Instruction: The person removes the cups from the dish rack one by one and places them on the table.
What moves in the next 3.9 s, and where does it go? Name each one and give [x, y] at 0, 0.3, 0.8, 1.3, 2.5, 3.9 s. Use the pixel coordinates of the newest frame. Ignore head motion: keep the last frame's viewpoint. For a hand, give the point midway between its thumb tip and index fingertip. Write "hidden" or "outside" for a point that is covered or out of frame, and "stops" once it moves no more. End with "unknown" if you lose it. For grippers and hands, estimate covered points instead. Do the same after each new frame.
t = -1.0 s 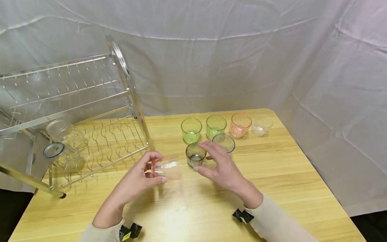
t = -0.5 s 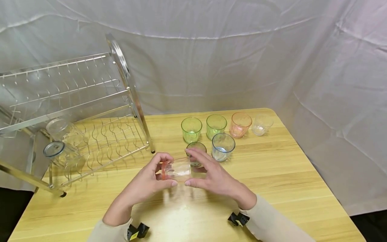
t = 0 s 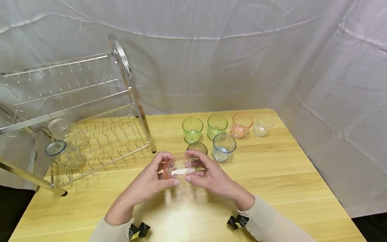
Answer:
small pink translucent cup: [179, 168] [186, 168] [207, 179] [241, 166] [249, 147] [249, 147]
left hand: [177, 170] [160, 157] [139, 147] [141, 151] stops
right hand: [187, 165] [191, 165] [210, 171] [239, 160] [246, 140] [246, 140]

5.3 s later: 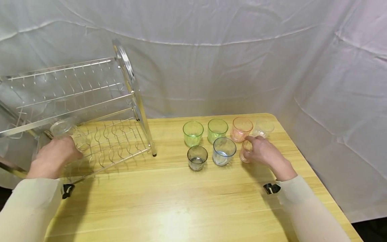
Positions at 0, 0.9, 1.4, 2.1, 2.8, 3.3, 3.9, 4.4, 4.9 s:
blue-gray translucent cup: [68, 157] [81, 150] [103, 153] [144, 165] [164, 171] [174, 173] [180, 173] [194, 173] [228, 172]
left hand: [76, 155] [87, 149] [103, 149] [145, 163] [166, 170] [175, 174] [180, 174] [166, 165] [131, 151]
right hand: [246, 144] [246, 144] [248, 139] [224, 148] [205, 159] [187, 173] [185, 175] [197, 172] [227, 169]

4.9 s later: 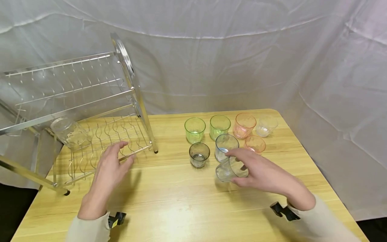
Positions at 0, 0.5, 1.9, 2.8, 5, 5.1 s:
blue-gray translucent cup: [230, 170] [265, 167] [278, 146] stops
left hand: [132, 148] [135, 156] [137, 158] [136, 158] [80, 133] [81, 134]
right hand: [229, 167] [261, 162] [277, 140] stops

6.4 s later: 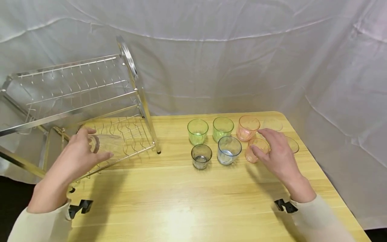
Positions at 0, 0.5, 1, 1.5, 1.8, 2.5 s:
large clear cup: [107, 146] [128, 155] [154, 168] [171, 173] [175, 176] [188, 177]
left hand: [104, 140] [130, 152] [156, 166] [170, 173] [173, 175] [150, 160]
right hand: [256, 139] [227, 150] [203, 164] [188, 172] [185, 174] [190, 176]

